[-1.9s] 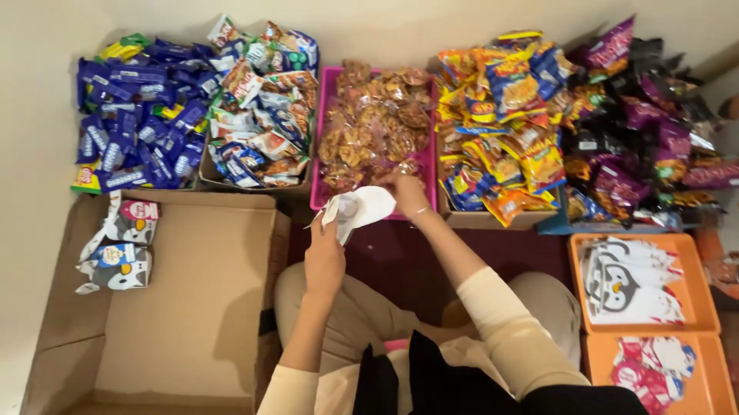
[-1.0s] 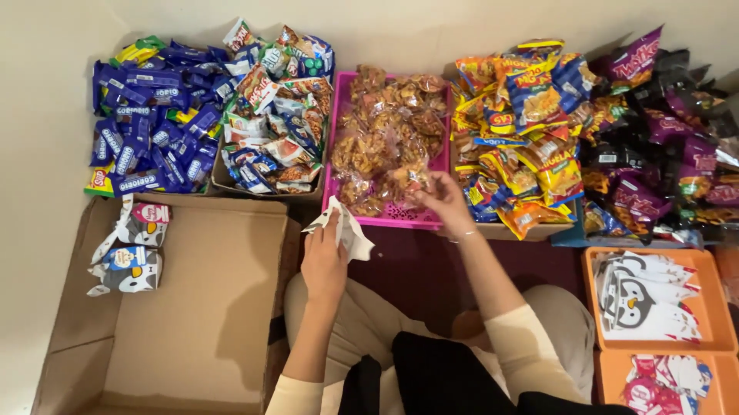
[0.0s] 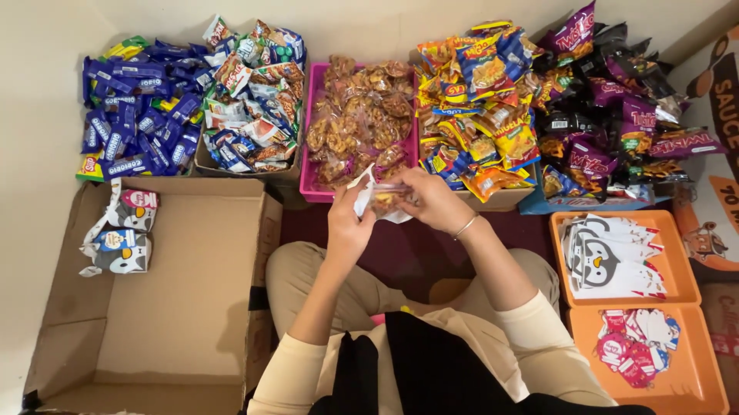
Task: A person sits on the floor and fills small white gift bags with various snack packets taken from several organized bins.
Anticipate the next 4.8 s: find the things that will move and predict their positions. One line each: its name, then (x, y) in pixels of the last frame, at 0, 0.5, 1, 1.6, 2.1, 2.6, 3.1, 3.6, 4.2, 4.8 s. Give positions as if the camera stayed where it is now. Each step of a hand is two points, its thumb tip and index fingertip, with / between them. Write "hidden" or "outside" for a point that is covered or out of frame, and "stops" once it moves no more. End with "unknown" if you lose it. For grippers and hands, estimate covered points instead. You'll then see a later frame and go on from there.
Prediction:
white penguin gift bag: (372, 203) (362, 194) (377, 211) (354, 201) (301, 167) (291, 155) (301, 173) (335, 204) (365, 214) (363, 226)
clear packet of brown snacks: (390, 198) (370, 193) hidden hidden hidden hidden hidden hidden hidden hidden
white, green and orange snack packet: hidden hidden hidden hidden hidden (284, 107) (310, 150) (345, 191) (385, 197) (383, 223)
left hand: (368, 212)/(368, 180) (364, 208)/(353, 171) (365, 206)/(374, 194) (347, 201)/(350, 210) (285, 175)/(280, 144) (275, 170)/(268, 139) (291, 178)/(284, 147) (328, 209)/(325, 178) (357, 219)/(359, 189) (349, 227)/(351, 192)
right hand: (394, 207)/(387, 183) (383, 198)/(376, 190) (376, 201)/(384, 200) (372, 200)/(379, 203) (309, 124)/(300, 110) (290, 112)/(287, 98) (335, 167)/(325, 162) (348, 205)/(361, 179) (384, 216)/(404, 203) (386, 240)/(393, 208)

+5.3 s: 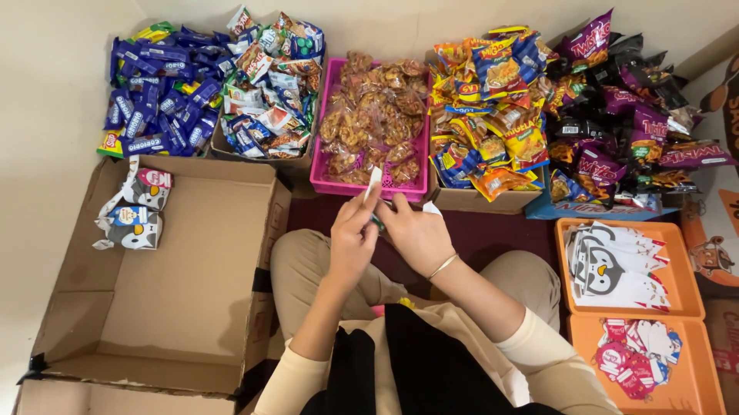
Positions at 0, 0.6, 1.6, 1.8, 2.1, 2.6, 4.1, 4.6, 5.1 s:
white penguin gift bag: (379, 207) (379, 211) (329, 179) (282, 173) (241, 155) (225, 155) (391, 192) (415, 217) (417, 221)
white, green and orange snack packet: hidden hidden hidden hidden (240, 152) (224, 156) (386, 192) hidden hidden
blue cookie packet: hidden hidden hidden hidden hidden hidden (412, 202) (434, 211) (430, 214)
left hand: (370, 219)/(379, 188) (368, 219)/(359, 185) (329, 185)/(314, 183) (274, 163)/(271, 172) (221, 159)/(225, 167) (209, 161)/(211, 168) (373, 183)/(373, 189) (418, 199)/(417, 204) (412, 202)/(413, 208)
right hand: (389, 222)/(383, 208) (389, 228)/(394, 220) (346, 185)/(342, 190) (274, 153)/(275, 153) (224, 123)/(214, 115) (224, 107)/(221, 106) (413, 203)/(420, 201) (425, 212)/(428, 203) (429, 209)/(443, 196)

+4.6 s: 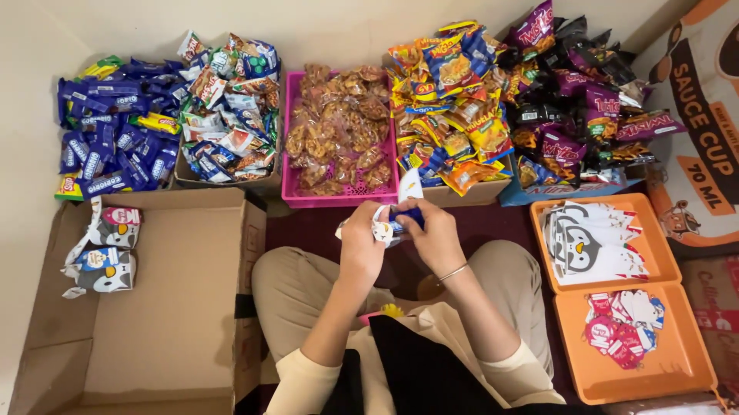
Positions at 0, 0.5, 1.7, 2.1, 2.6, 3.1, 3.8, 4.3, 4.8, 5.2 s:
white penguin gift bag: (387, 225) (389, 229) (405, 234) (403, 240) (398, 249) (440, 232) (537, 264) (542, 274) (549, 273) (554, 270)
blue cookie packet: (405, 217) (402, 219) (411, 228) (407, 238) (422, 232) (436, 227) hidden hidden hidden hidden
left hand: (387, 207)/(386, 212) (381, 211)/(383, 217) (416, 237)/(404, 211) (414, 234)/(398, 226) (407, 246)/(394, 219) (415, 202)/(423, 211) (548, 261)/(533, 259) (547, 277)/(538, 274) (555, 275)/(543, 272) (560, 272)/(550, 271)
right hand: (397, 219)/(398, 209) (400, 215)/(412, 201) (417, 224)/(412, 205) (422, 221)/(417, 207) (412, 241)/(398, 235) (467, 221)/(496, 190) (595, 306)/(599, 301) (604, 306)/(629, 299) (604, 328)/(619, 316) (590, 323)/(597, 317)

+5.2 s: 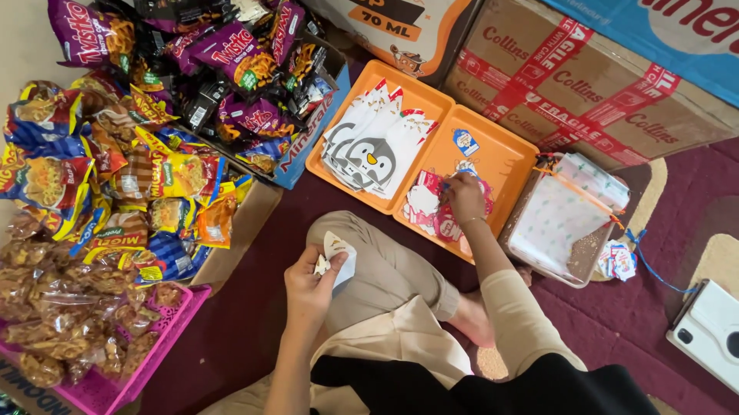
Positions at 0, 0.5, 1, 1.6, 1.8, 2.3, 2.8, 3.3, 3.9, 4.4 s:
white penguin gift bag: (338, 259) (337, 261) (334, 264) (289, 297) (258, 325) (224, 372) (202, 398) outside (168, 406) outside
blue and white gift tag: (464, 171) (464, 169) (433, 191) (351, 248) (295, 287) (189, 393) outside (200, 384) (207, 414) outside
left hand: (345, 255)/(336, 264) (344, 257)/(336, 266) (343, 260)/(336, 266) (291, 286)/(287, 291) (256, 306)/(254, 315) (229, 355)/(212, 355) (204, 372)/(193, 368) (106, 396)/(123, 394) (146, 381)/(156, 381) (142, 392)/(147, 375)
right hand: (446, 191)/(445, 183) (441, 178)/(447, 183) (449, 174)/(440, 168) (362, 201)/(365, 201) (294, 268)/(293, 256) (214, 352)/(197, 337) (176, 381)/(157, 363) (225, 348)/(219, 351) (243, 359)/(223, 378) (189, 397)/(179, 391)

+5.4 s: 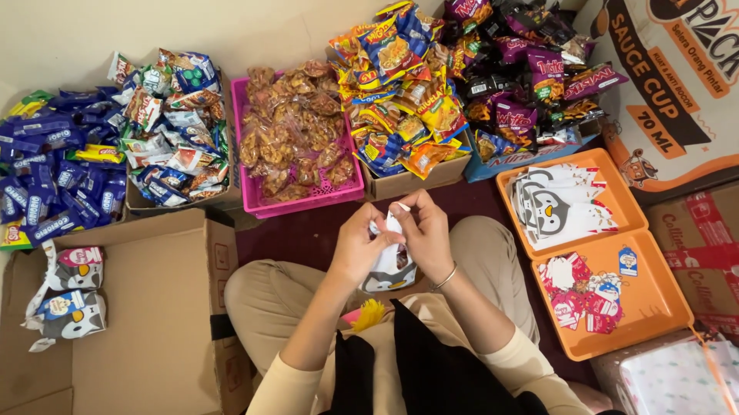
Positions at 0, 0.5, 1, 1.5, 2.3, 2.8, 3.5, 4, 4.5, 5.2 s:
white penguin gift bag: (389, 259) (386, 250) (386, 250) (377, 242) (216, 267) (108, 350) (84, 348) (64, 355) stops
white penguin gift bag: (553, 211) (553, 211) (553, 211) (553, 211) (553, 211) (553, 211) (553, 211) (553, 211) (553, 211) (538, 216)
left hand: (405, 238)/(384, 231) (379, 226)/(380, 232) (374, 219)/(383, 216) (341, 204)/(353, 199) (196, 266)/(188, 267) (72, 358)/(75, 362) (75, 362)/(33, 378) (181, 251)/(177, 245) (345, 274)/(349, 270) (337, 273)/(342, 272)
right hand: (394, 204)/(398, 208) (381, 243)/(390, 218) (391, 238)/(389, 234) (405, 242)/(401, 245) (328, 239)/(318, 234) (376, 240)/(373, 240) (384, 238)/(382, 237) (409, 230)/(407, 226) (545, 239)/(544, 233) (560, 207)/(565, 213)

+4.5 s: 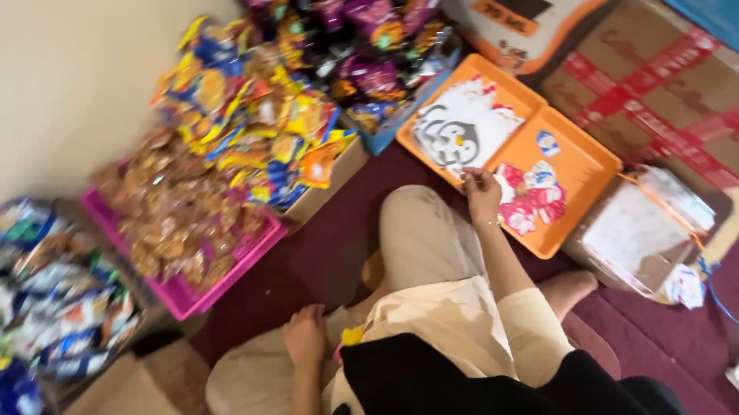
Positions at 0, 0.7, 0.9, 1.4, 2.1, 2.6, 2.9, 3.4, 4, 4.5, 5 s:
white penguin gift bag: (461, 139) (457, 149) (459, 135) (375, 187) (270, 245) (227, 273) (261, 281) (253, 279) (229, 267) (199, 268) (174, 278)
clear packet of brown snacks: hidden hidden hidden hidden hidden (261, 207) (261, 207) (261, 207) (261, 207) (254, 208) (222, 205)
left hand: (319, 314)/(322, 306) (312, 315)/(317, 310) (310, 299)/(313, 293) (372, 184)/(339, 171) (262, 260)/(257, 265) (216, 303)/(206, 292) (230, 296)/(208, 305) (244, 313)/(216, 301) (211, 299)/(203, 279) (195, 291)/(177, 276) (174, 296)/(157, 287)
right hand: (470, 175)/(466, 170) (470, 131)/(477, 133) (481, 124)/(478, 125) (380, 189)/(384, 190) (282, 274)/(288, 266) (258, 284)/(252, 281) (253, 257)/(255, 259) (258, 261)/(256, 264) (242, 250)/(240, 253) (249, 226)/(230, 219) (211, 231)/(194, 182)

